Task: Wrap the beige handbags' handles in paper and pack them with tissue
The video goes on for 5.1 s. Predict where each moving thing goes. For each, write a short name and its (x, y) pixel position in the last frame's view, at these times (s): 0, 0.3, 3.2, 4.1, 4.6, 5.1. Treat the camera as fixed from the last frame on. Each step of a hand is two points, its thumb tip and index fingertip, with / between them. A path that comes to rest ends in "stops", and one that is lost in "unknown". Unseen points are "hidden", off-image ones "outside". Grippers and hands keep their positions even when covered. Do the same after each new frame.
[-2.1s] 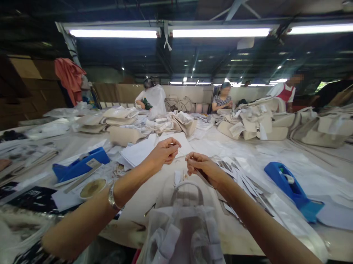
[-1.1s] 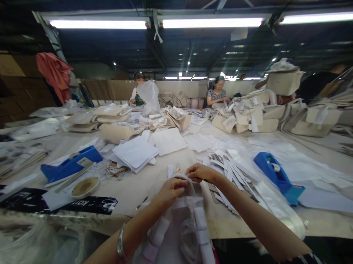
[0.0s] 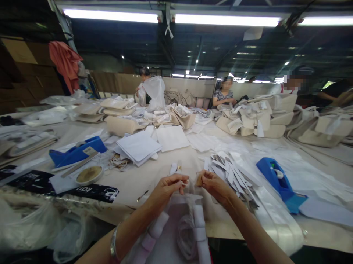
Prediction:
beige handbag: (176, 226) (176, 229) (162, 212) (166, 192) (166, 192) (166, 186)
small brown hang tag: (199, 180) (190, 182) hidden hidden hidden hidden
left hand: (185, 183)/(190, 178) (179, 183)/(183, 176) (125, 209)/(137, 206) (151, 182)/(152, 176) (150, 179)/(151, 170) (155, 172)/(162, 164)
right hand: (202, 178)/(201, 178) (196, 183)/(199, 184) outside/(124, 238) (184, 168)/(189, 172) (179, 167)/(176, 166) (158, 189)/(149, 183)

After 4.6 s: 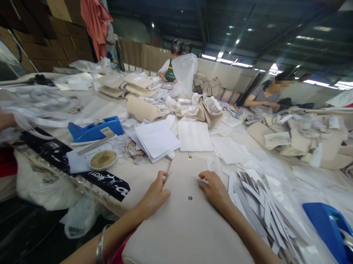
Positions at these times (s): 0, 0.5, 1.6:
left hand: (167, 190)/(170, 177) (175, 185)/(183, 175) (177, 196)/(190, 190)
right hand: (203, 184)/(199, 180) (177, 212)/(167, 199) unknown

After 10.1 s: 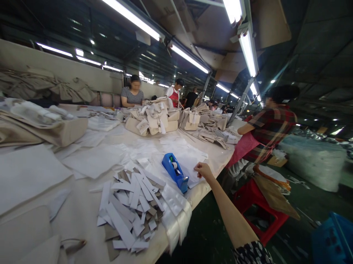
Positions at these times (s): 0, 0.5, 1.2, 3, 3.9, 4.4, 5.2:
white tissue sheet: (192, 163) (190, 157) (61, 160) outside outside outside outside
right hand: (193, 166)/(194, 168) (190, 137)/(192, 138) (71, 183)/(75, 186) outside outside outside outside

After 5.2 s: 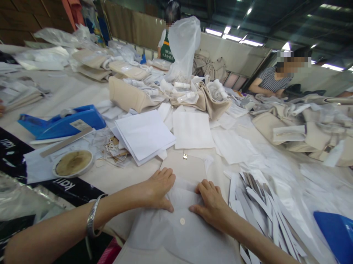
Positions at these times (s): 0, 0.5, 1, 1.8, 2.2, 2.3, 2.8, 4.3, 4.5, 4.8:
beige handbag: (179, 235) (179, 235) (179, 235) (179, 235) (179, 235) (179, 235) (179, 235) (182, 183) (180, 207) (173, 252)
white tissue sheet: (181, 219) (179, 222) (180, 223) (179, 203) (174, 211) (182, 218) (179, 224) (170, 199) (173, 224) (183, 231)
left hand: (171, 212)/(173, 189) (172, 210)/(171, 189) (167, 211)/(189, 208) unknown
right hand: (193, 206)/(196, 197) (195, 207)/(195, 193) (195, 206)/(196, 195) (177, 216)/(179, 208) (182, 220)/(180, 216) (190, 220)/(183, 216) (193, 235)/(183, 244) (180, 155)/(185, 155) (188, 155)/(189, 156) (192, 181)/(188, 184)

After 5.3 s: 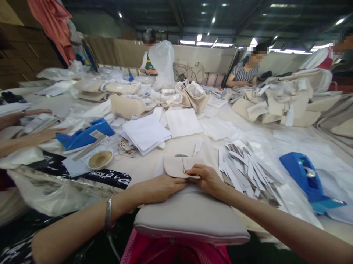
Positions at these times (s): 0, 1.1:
left hand: (177, 190)/(196, 188) (172, 201)/(194, 197)
right hand: (192, 176)/(186, 177) (192, 182)/(188, 186)

